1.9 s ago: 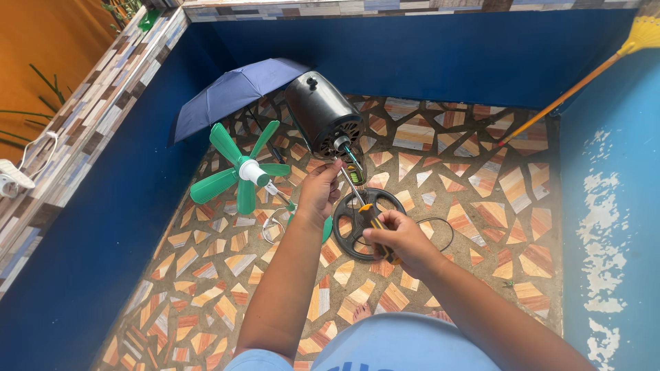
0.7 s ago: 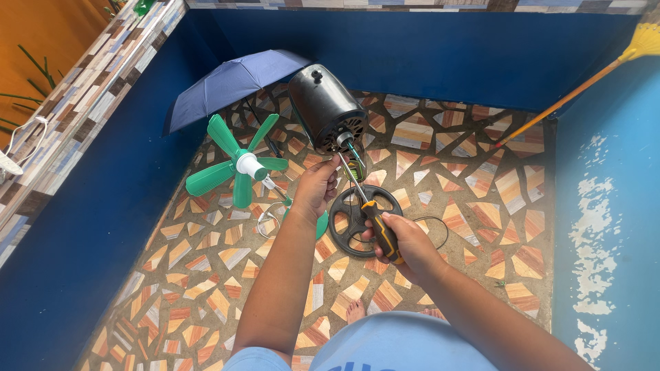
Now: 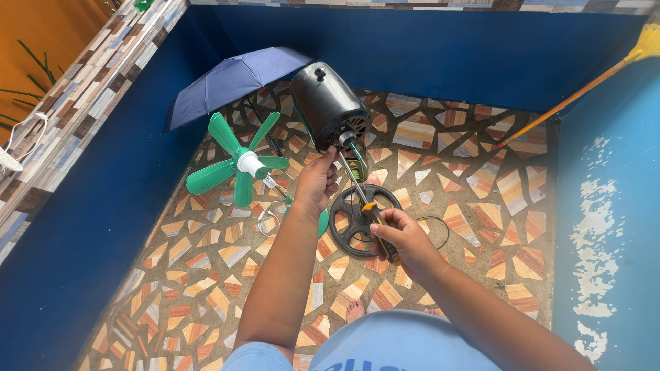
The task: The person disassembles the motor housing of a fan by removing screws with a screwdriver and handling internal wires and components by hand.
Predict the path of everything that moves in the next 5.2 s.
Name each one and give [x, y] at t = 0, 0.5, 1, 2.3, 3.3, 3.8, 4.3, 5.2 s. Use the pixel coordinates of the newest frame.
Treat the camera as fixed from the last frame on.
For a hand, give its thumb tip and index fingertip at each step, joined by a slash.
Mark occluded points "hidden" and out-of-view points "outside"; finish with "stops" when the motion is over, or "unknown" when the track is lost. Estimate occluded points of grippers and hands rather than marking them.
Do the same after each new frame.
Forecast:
black and yellow screwdriver: [372, 212] [377, 223] [381, 220] [403, 181] [387, 77] [383, 77] [383, 82] [386, 177]
black stand fan with motor housing: [328, 107] [328, 107] [334, 95] [326, 101] [338, 103] [337, 101] [336, 103] [341, 85]
left hand: [333, 148]/[343, 156] [322, 150]/[304, 161] [345, 124]/[304, 67] [333, 145]/[307, 87] [340, 149]/[331, 76] [335, 152]/[343, 91] [329, 153]/[343, 90] [334, 130]/[342, 62]
right hand: [373, 227]/[377, 221] [379, 240]/[382, 232] [382, 237]/[386, 230] [399, 204]/[397, 196] [365, 101]/[371, 92] [362, 100]/[363, 87] [364, 101]/[364, 90] [385, 194]/[385, 194]

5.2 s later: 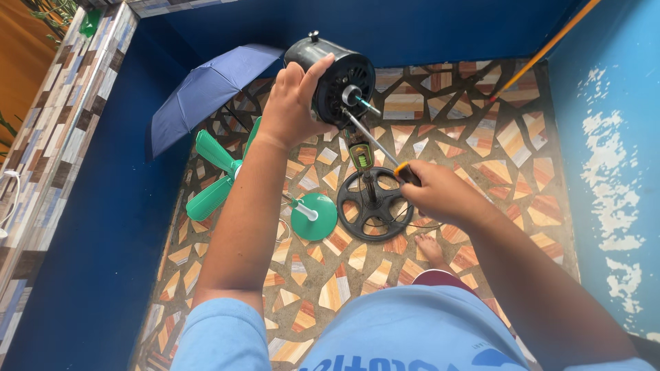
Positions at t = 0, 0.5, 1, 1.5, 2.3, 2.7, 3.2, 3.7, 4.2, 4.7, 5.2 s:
left hand: [333, 130]/[330, 57] [333, 134]/[332, 61] [334, 136]/[332, 63] [331, 138]/[331, 64] [333, 139]/[331, 65] [333, 140]/[330, 65] [337, 134]/[331, 65] [339, 137]/[332, 71] [339, 129]/[335, 67] [336, 132]/[327, 70] [338, 133]/[326, 71]
right hand: [404, 186]/[402, 185] [399, 183]/[398, 184] [399, 183]/[399, 186] [395, 182]/[398, 188] [398, 183]/[407, 162] [413, 161]/[407, 170] [413, 164]/[403, 174] [414, 170]/[397, 180] [418, 172]/[413, 176] [410, 177]/[397, 177] [407, 169]/[395, 181]

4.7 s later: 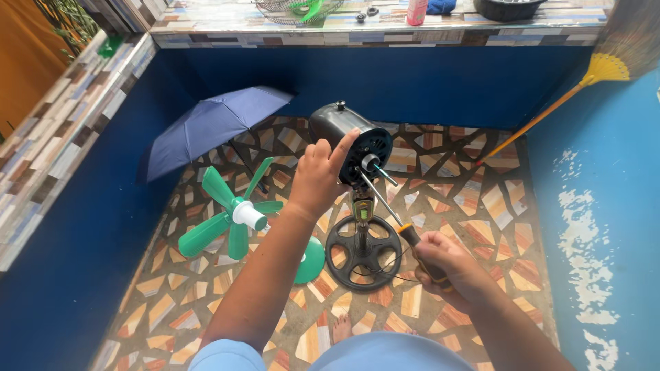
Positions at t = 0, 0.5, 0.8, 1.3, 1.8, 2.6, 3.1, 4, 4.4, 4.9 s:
black and yellow screwdriver: [407, 233] [408, 233] [412, 228] [392, 237] [408, 207] [408, 207] [415, 223] [417, 225] [425, 239] [421, 249]
black stand fan with motor housing: [352, 143] [350, 144] [350, 145] [353, 146] [353, 146] [353, 146] [353, 146] [363, 149] [368, 154] [374, 157]
left hand: [352, 187]/[357, 132] [354, 187]/[356, 132] [349, 186]/[346, 132] [368, 199]/[387, 200] [371, 174]/[381, 180] [371, 174]/[381, 182] [380, 187]/[391, 196] [368, 117]/[370, 112] [372, 135]/[380, 133] [380, 145]/[388, 140]
right hand: [424, 243]/[410, 241] [422, 235]/[409, 245] [434, 218]/[409, 236] [402, 235]/[385, 248] [462, 306]/[445, 277] [498, 319]/[479, 276] [437, 260]/[427, 245] [432, 251]/[427, 223] [443, 244]/[437, 257] [433, 250]/[419, 264]

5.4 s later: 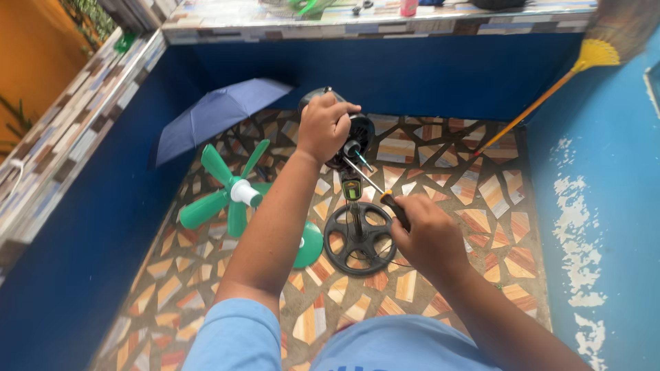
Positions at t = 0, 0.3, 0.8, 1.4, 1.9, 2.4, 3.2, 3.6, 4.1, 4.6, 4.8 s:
black and yellow screwdriver: [389, 200] [382, 209] [380, 211] [380, 200] [377, 191] [383, 193] [380, 213] [384, 215] [377, 222] [385, 248] [394, 245]
left hand: [347, 116]/[357, 112] [351, 122]/[361, 120] [349, 117]/[363, 116] [363, 177]/[377, 185] [317, 142]/[314, 156] [342, 112]/[353, 113] [350, 118]/[359, 120] [353, 120]/[362, 122] [354, 123]/[363, 125] [300, 112]/[307, 97] [297, 178]/[299, 163]
right hand: [396, 221]/[399, 203] [400, 214]/[390, 211] [377, 236]/[385, 227] [404, 192]/[384, 207] [394, 225]/[384, 198] [394, 204]/[388, 196] [383, 230]/[389, 211] [386, 236]/[394, 210] [378, 227]/[368, 211] [380, 269]/[387, 236] [390, 265]/[394, 229]

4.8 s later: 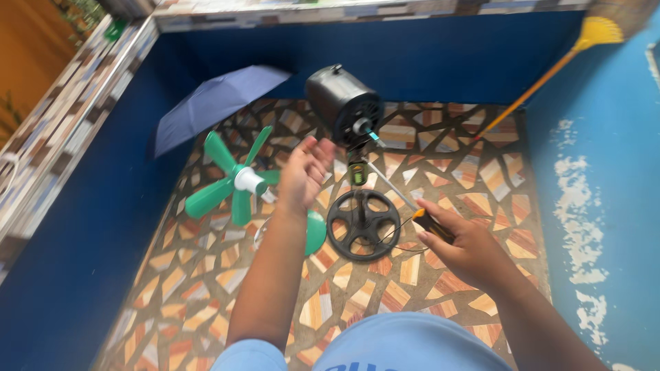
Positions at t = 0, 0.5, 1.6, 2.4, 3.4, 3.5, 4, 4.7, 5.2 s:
black and yellow screwdriver: [421, 215] [397, 237] [445, 244] [449, 178] [432, 148] [429, 147] [427, 145] [429, 151] [413, 167]
left hand: [312, 154]/[314, 139] [323, 193]/[330, 172] [375, 188]/[378, 169] [373, 129]/[378, 121] [354, 114]/[360, 112] [352, 114]/[357, 112] [355, 112]/[360, 110] [375, 125]/[387, 118] [371, 132]/[377, 127]
right hand: [418, 234]/[419, 200] [407, 259]/[395, 223] [457, 264]/[439, 228] [452, 195]/[448, 163] [440, 170]/[433, 137] [438, 165]/[430, 135] [437, 166]/[429, 135] [427, 162]/[422, 138] [423, 195]/[431, 174]

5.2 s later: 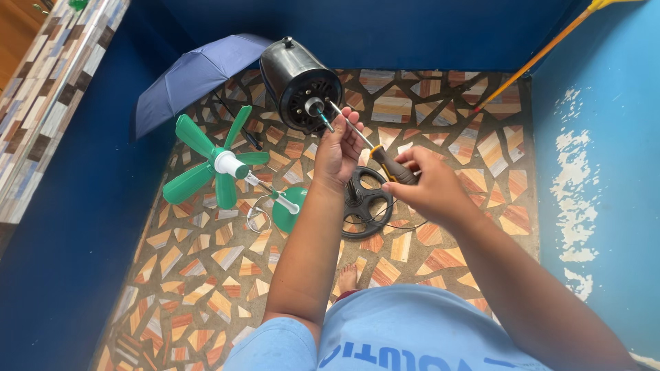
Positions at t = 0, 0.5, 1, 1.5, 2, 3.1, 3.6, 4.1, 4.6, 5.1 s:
left hand: [339, 118]/[346, 112] [345, 125]/[354, 119] [348, 125]/[356, 122] [349, 125]/[354, 123] [348, 119]/[353, 121] [350, 127]/[356, 122] [352, 125]/[357, 116] [306, 129]/[303, 132] [333, 67]/[335, 68] [336, 74]/[338, 74]
right hand: [385, 187]/[396, 162] [385, 195]/[397, 167] [387, 185]/[404, 156] [393, 178]/[397, 154] [376, 200]/[399, 151] [387, 191]/[403, 191] [381, 190]/[405, 163] [396, 184]/[398, 160] [392, 171]/[393, 150] [382, 176]/[391, 154]

